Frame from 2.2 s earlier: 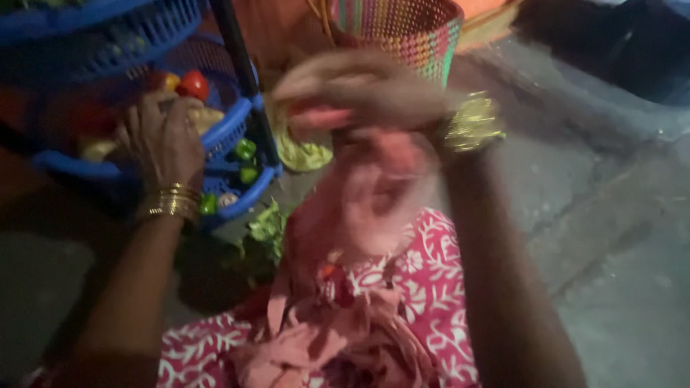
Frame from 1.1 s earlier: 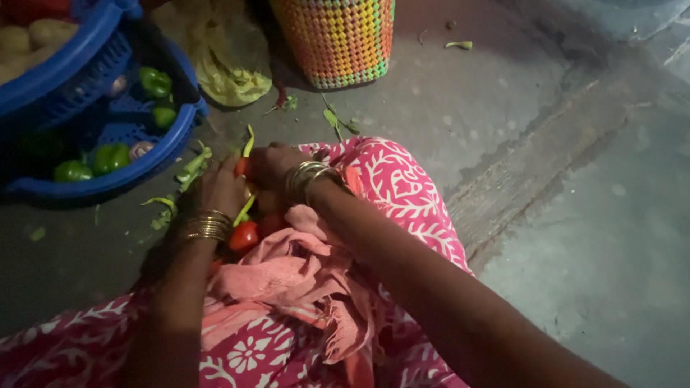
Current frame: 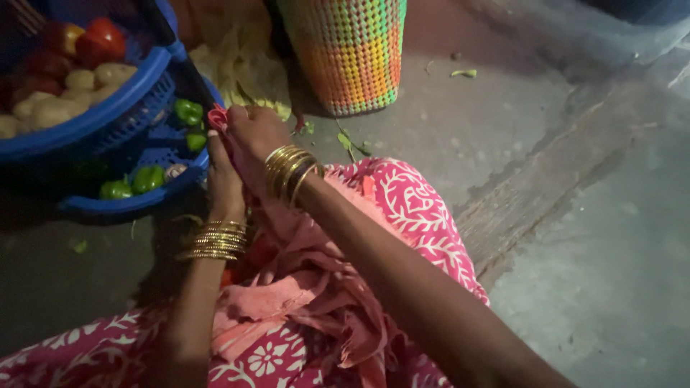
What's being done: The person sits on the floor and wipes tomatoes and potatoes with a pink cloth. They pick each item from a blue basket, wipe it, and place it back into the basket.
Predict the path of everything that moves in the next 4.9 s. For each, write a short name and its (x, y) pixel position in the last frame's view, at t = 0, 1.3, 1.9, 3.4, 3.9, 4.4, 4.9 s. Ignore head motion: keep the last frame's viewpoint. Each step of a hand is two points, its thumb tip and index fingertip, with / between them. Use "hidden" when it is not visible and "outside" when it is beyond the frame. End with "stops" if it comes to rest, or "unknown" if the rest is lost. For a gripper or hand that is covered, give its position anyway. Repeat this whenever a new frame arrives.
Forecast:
pink cloth: (296, 264) (284, 276) (277, 284) (274, 288) (275, 283) (276, 268) (275, 262)
small red tomato: hidden hidden hidden hidden hidden (194, 86) (193, 106)
left hand: (217, 143)/(229, 141) (184, 108)/(183, 97) (207, 111)/(173, 80) (177, 108)/(181, 81) (196, 99)/(181, 71) (196, 103)/(180, 75) (216, 121)/(182, 80)
right hand: (237, 104)/(236, 123) (177, 118)/(200, 93) (186, 117)/(174, 77) (195, 79)/(212, 62) (195, 86)/(210, 60) (231, 74)/(226, 61) (220, 62)/(195, 85)

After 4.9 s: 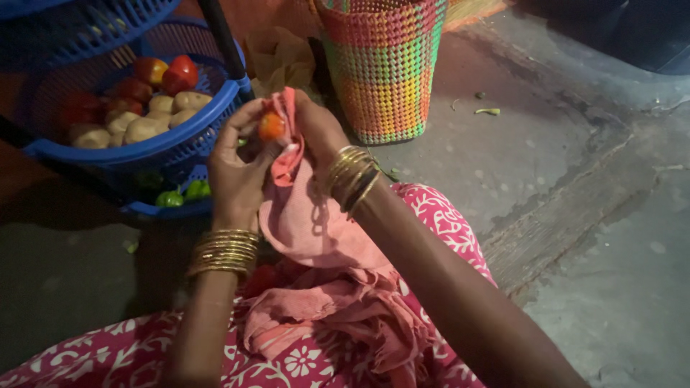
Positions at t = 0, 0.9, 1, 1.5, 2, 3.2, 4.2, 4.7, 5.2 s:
pink cloth: (321, 264) (318, 271) (318, 270) (318, 269) (320, 261) (311, 242) (374, 240) (330, 294) (335, 297)
small red tomato: (272, 126) hidden hidden hidden (190, 96) (179, 66) stops
red tomato: (257, 282) (257, 282) (257, 282) (257, 282) (257, 282) (257, 282) (257, 282) (257, 282) (275, 266)
left hand: (289, 138)/(265, 105) (255, 150)/(243, 127) (250, 146)/(237, 125) (241, 147)/(224, 120) (195, 91)/(163, 82) (180, 85)/(178, 74) (244, 166)/(260, 163) (263, 273)/(269, 262) (286, 277)/(278, 245)
right hand: (291, 92)/(268, 110) (269, 157)/(256, 132) (262, 145)/(252, 120) (253, 147)/(234, 120) (223, 141)/(200, 65) (188, 83)/(205, 75) (392, 100)/(365, 122) (314, 233)/(323, 224) (330, 236)/(328, 207)

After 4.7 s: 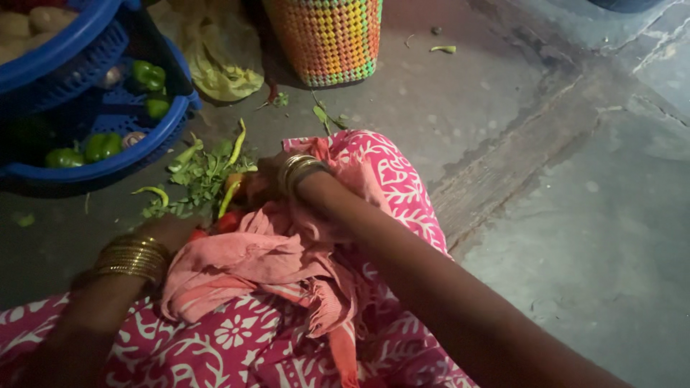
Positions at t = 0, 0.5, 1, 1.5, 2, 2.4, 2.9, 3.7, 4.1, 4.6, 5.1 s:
pink cloth: (280, 253) (282, 256) (269, 255) (282, 251) (269, 244) (256, 242) (251, 241) (242, 242) (253, 231) (247, 230) (260, 227)
red tomato: (198, 235) (214, 226) (199, 188) (187, 187) hidden hidden hidden hidden hidden hidden hidden
left hand: (200, 233)/(208, 221) (228, 237)/(219, 203) (215, 201)/(195, 177) (198, 185)/(181, 178) (218, 127)/(197, 105) (172, 78)/(181, 72) (115, 63)/(157, 53) (145, 36)/(134, 6) (145, 62)/(128, 32) (125, 55)/(147, 43) (163, 69)/(135, 24)
right hand: (259, 190)/(271, 180) (275, 192)/(273, 161) (250, 187)/(245, 142) (270, 185)/(250, 177) (164, 106)/(159, 90) (126, 80)/(127, 58) (130, 82)/(112, 49) (129, 36)/(133, 6) (168, 24)/(172, 36) (117, 28)/(149, 24) (174, 29)/(181, 61)

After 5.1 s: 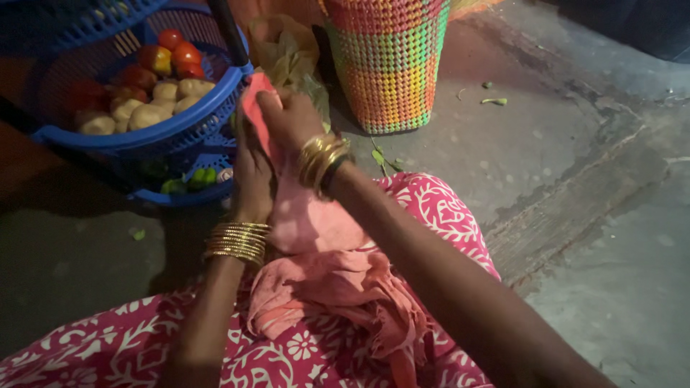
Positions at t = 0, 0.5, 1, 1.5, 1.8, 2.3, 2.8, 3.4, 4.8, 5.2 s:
red tomato: hidden hidden (274, 130) (253, 114) hidden hidden hidden (270, 129) (254, 134) (218, 124)
left hand: (265, 130)/(246, 98) (262, 119)/(257, 96) (288, 127)/(262, 112) (245, 111)/(261, 99) (234, 119)/(251, 111) (260, 139)/(260, 122) (280, 159)/(266, 120) (279, 150)/(258, 105) (267, 149)/(242, 113) (222, 148)/(207, 95)
right hand: (268, 98)/(268, 120) (267, 97)/(268, 100) (306, 96)/(308, 96) (279, 87)/(277, 90) (282, 97)/(271, 113) (287, 87)/(294, 84) (281, 103)/(273, 107) (274, 85)/(261, 97) (283, 132)/(278, 149) (238, 118)/(250, 98)

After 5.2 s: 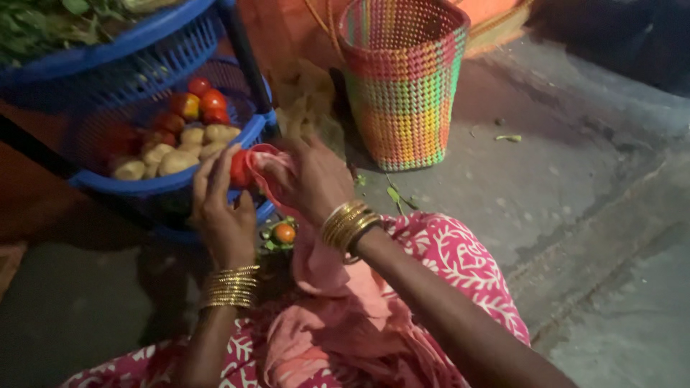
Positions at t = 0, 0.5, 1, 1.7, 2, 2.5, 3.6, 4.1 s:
pink cloth: (340, 296) (336, 263) (335, 262) (374, 301) (351, 319) (350, 321) (363, 315) (346, 313)
red tomato: (241, 168) (211, 95) (236, 106) stops
left hand: (246, 193)/(233, 145) (220, 115)/(194, 72) (221, 121)/(213, 90) (288, 210)/(295, 199) (314, 259)/(310, 247) (314, 281)/(303, 260) (283, 191)/(287, 176) (290, 180)/(274, 161)
right hand: (262, 165)/(273, 145) (223, 110)/(235, 86) (236, 122)/(249, 118) (426, 185)/(401, 172) (335, 264)/(328, 245) (331, 259)/(327, 233) (299, 189)/(283, 173) (296, 184)/(295, 160)

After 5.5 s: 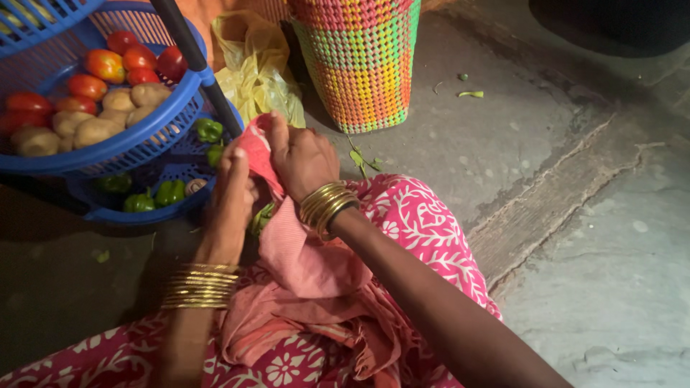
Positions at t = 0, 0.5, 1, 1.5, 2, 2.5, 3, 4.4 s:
pink cloth: (307, 269) (305, 275) (304, 280) (308, 268) (296, 268) (302, 262) (298, 245) (331, 274)
red tomato: hidden hidden hidden (227, 165) (156, 125) (142, 49) (148, 42) hidden
left hand: (250, 149)/(257, 117) (202, 143)/(249, 123) (229, 159)/(249, 144) (182, 152)/(236, 161) (108, 120)/(157, 116) (151, 62)/(132, 29) (155, 63)/(129, 35) (273, 201)/(278, 188)
right hand: (275, 118)/(271, 133) (255, 128)/(262, 105) (251, 143)/(236, 120) (290, 102)/(286, 84) (200, 116)/(189, 101) (147, 71)/(152, 15) (164, 79)/(167, 57) (346, 116)/(347, 101)

